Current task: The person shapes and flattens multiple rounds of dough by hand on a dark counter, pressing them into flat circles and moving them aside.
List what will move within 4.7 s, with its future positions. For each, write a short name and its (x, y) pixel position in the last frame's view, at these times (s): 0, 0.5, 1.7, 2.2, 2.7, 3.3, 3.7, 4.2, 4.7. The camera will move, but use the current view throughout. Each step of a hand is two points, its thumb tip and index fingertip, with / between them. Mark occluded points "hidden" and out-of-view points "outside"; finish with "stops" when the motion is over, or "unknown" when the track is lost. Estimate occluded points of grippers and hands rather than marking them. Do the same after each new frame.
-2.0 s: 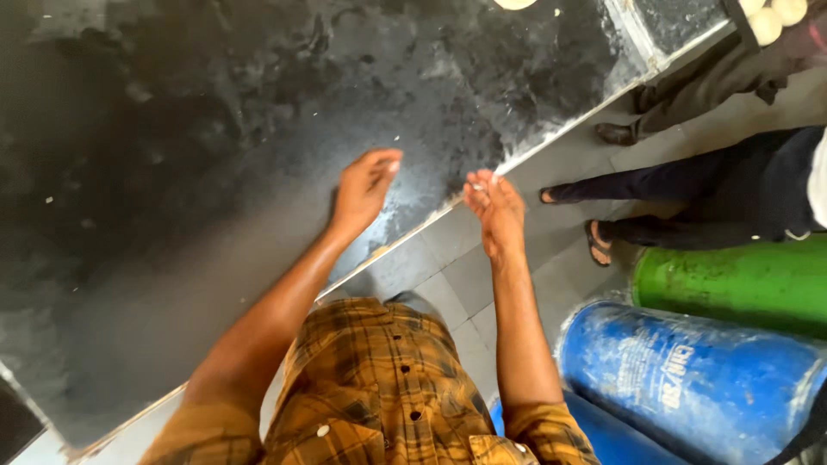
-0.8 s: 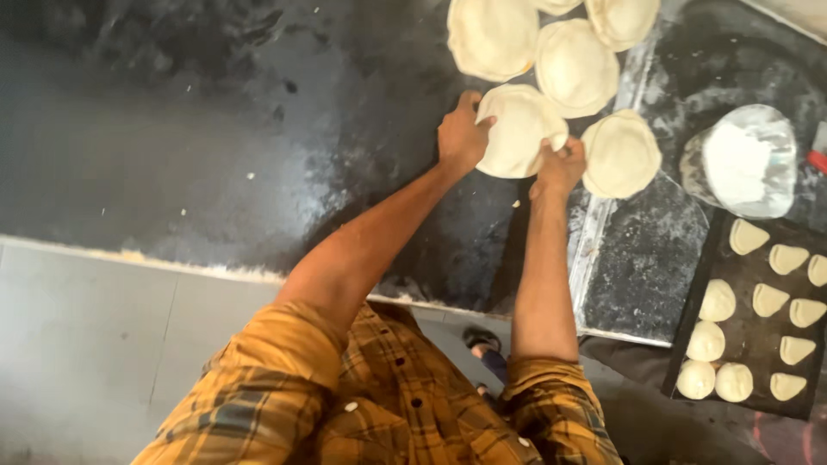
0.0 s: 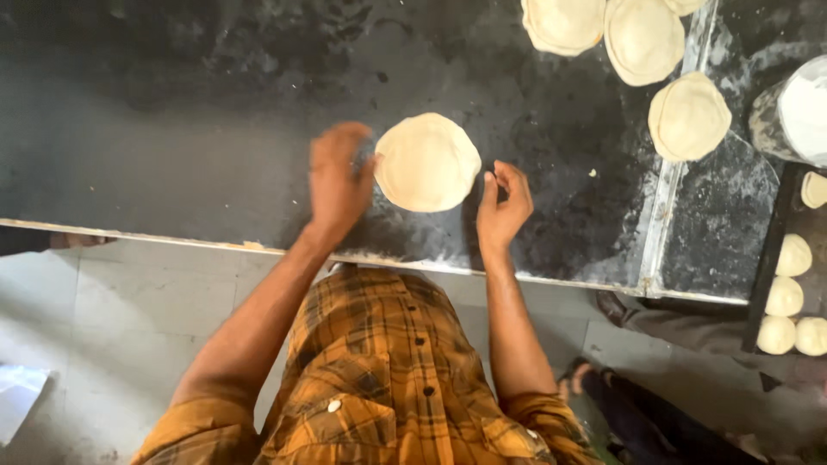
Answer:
round filled dough pie: (426, 161) (440, 170) (435, 170) (436, 174) (455, 151) (451, 168) (424, 182) (414, 173) (411, 150)
left hand: (379, 162)/(367, 135) (433, 154)/(426, 132) (449, 205)/(448, 156) (423, 217)/(412, 161) (450, 254)/(452, 200) (448, 234)/(447, 194) (434, 180)/(425, 138) (420, 174)/(408, 132) (445, 137)/(454, 133)
right hand: (489, 176)/(495, 167) (462, 167)/(472, 164) (435, 211)/(463, 164) (434, 244)/(465, 181) (444, 258)/(468, 195) (456, 254)/(470, 196) (431, 193)/(450, 135) (431, 178)/(440, 131) (449, 151)/(460, 144)

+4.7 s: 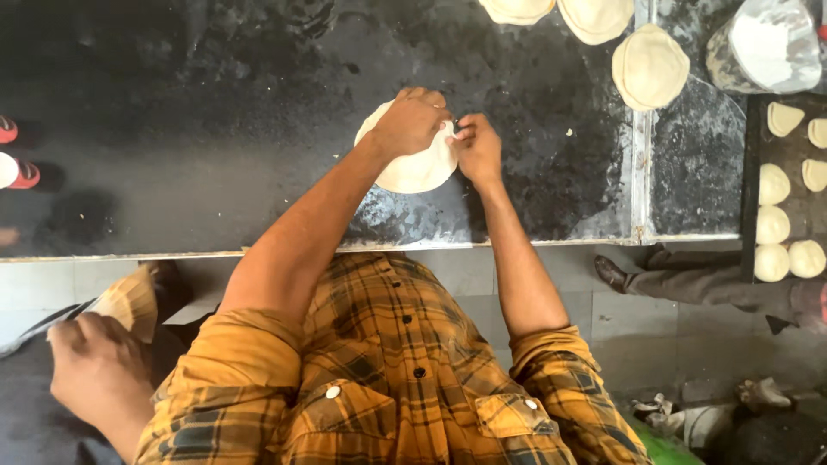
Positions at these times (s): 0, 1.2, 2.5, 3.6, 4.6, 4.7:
left hand: (441, 126)/(449, 120) (350, 112)/(347, 100) (359, 110)/(355, 107) (363, 112)/(359, 108) (376, 115)/(371, 103) (405, 117)/(398, 93)
right hand: (447, 139)/(456, 130) (446, 177)/(443, 158) (440, 192)/(441, 167) (443, 175)/(451, 174) (421, 198)/(431, 183) (439, 189)/(450, 180)

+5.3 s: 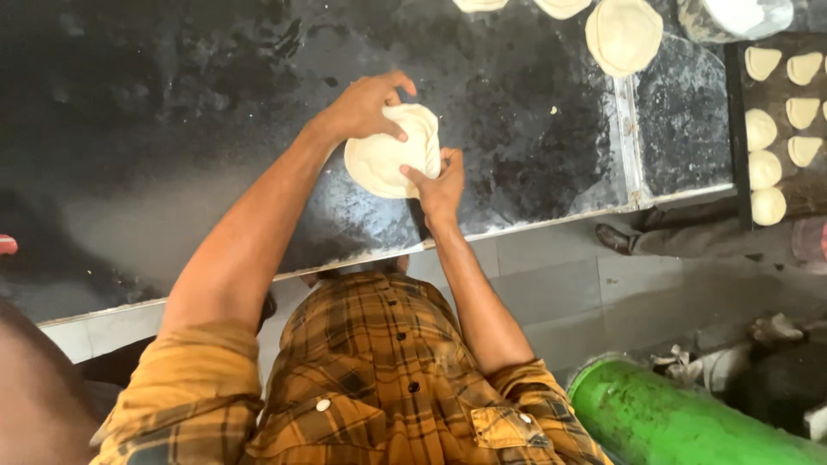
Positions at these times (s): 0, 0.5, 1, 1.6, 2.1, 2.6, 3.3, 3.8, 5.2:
round filled dough pie: (393, 150) (409, 146) (415, 149) (413, 146) (409, 143) (411, 142) (415, 137) (416, 136) (420, 132)
left hand: (402, 140)/(407, 100) (366, 153)/(346, 133) (373, 158)/(360, 147) (371, 155)/(361, 147) (370, 153)/(361, 146) (371, 151)/(363, 146) (375, 147)/(372, 144) (379, 146)/(376, 145) (383, 143)/(379, 144)
right hand: (401, 165)/(433, 151) (447, 130)/(450, 116) (459, 149)/(453, 137) (457, 136)/(459, 130) (452, 145)/(457, 132) (456, 159)/(454, 144) (466, 162)/(464, 150) (452, 177)/(451, 159) (453, 179)/(459, 170)

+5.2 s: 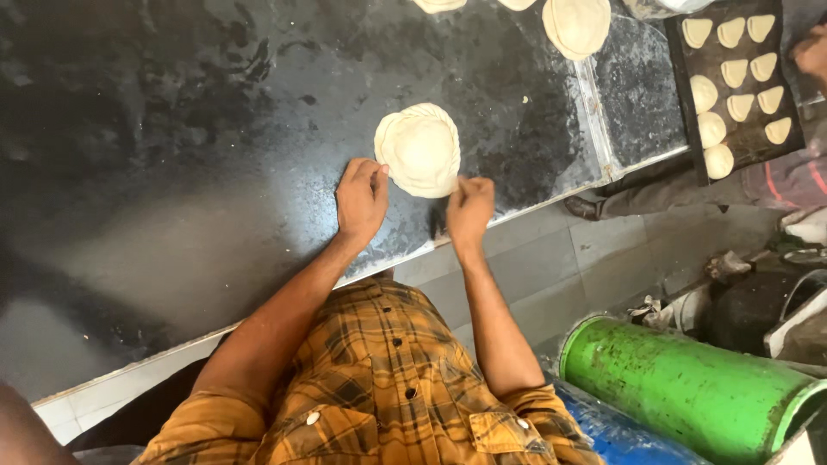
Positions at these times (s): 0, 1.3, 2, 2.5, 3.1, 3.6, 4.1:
round filled dough pie: (417, 150) (403, 162) (381, 154) (383, 153) (386, 153) (384, 149) (378, 144)
left hand: (385, 168)/(380, 169) (413, 156)/(413, 115) (339, 178)/(319, 164) (342, 174)/(327, 164) (352, 178)/(337, 169) (353, 175)/(341, 167) (347, 171)/(338, 167)
right hand: (455, 190)/(459, 180) (419, 168)/(445, 151) (412, 123)/(412, 111) (432, 140)/(419, 125) (434, 149)/(424, 137) (430, 170)/(419, 149) (421, 162)/(418, 148)

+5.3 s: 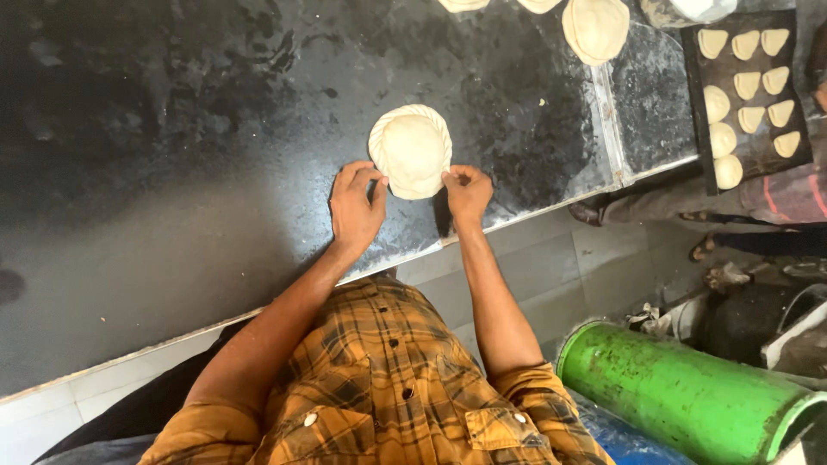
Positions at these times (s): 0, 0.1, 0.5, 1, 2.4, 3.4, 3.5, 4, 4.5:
round filled dough pie: (410, 151) (410, 152) (414, 150) (417, 149) (424, 149) (428, 142) stops
left hand: (383, 183)/(380, 177) (383, 183)/(380, 178) (387, 181)/(383, 177) (390, 179)/(381, 165) (385, 168)/(361, 148) (394, 165)/(379, 151) (394, 164)/(379, 151) (398, 164)/(383, 150) (400, 162)/(387, 149)
right hand: (445, 175)/(451, 169) (445, 179)/(449, 171) (454, 181)/(462, 173) (437, 200)/(438, 181) (456, 134)/(457, 123) (465, 155)/(459, 140) (467, 162)/(458, 145) (468, 155)/(464, 144) (468, 150)/(471, 141)

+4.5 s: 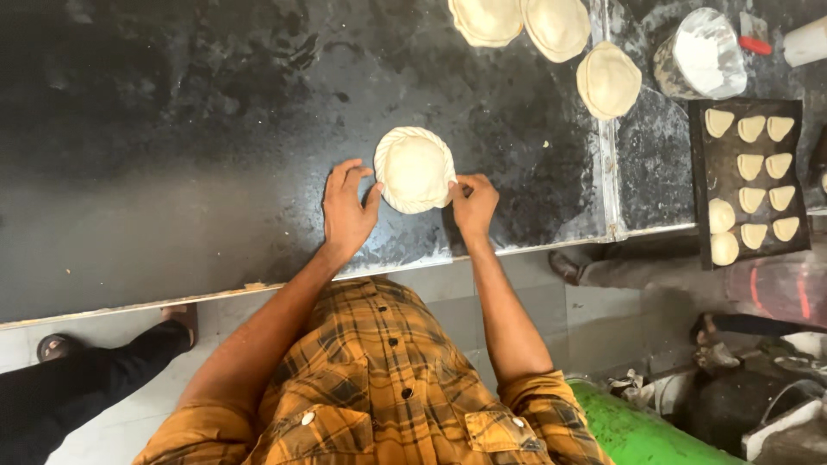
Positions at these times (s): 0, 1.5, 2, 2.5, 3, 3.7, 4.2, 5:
round filled dough pie: (415, 169) (415, 163) (414, 163) (418, 164) (412, 168) (416, 159) (436, 162) (449, 165)
left hand: (378, 187)/(367, 172) (383, 185)/(377, 172) (383, 186)/(372, 164) (393, 182)/(376, 153) (421, 159)/(417, 125) (377, 172)/(357, 148) (395, 174)/(380, 157) (436, 186)/(419, 154)
right hand: (451, 184)/(455, 176) (439, 201)/(441, 191) (438, 199)/(448, 197) (459, 202)/(459, 189) (427, 174)/(445, 164) (454, 150)/(456, 142) (482, 153)/(476, 148) (478, 175)/(482, 147)

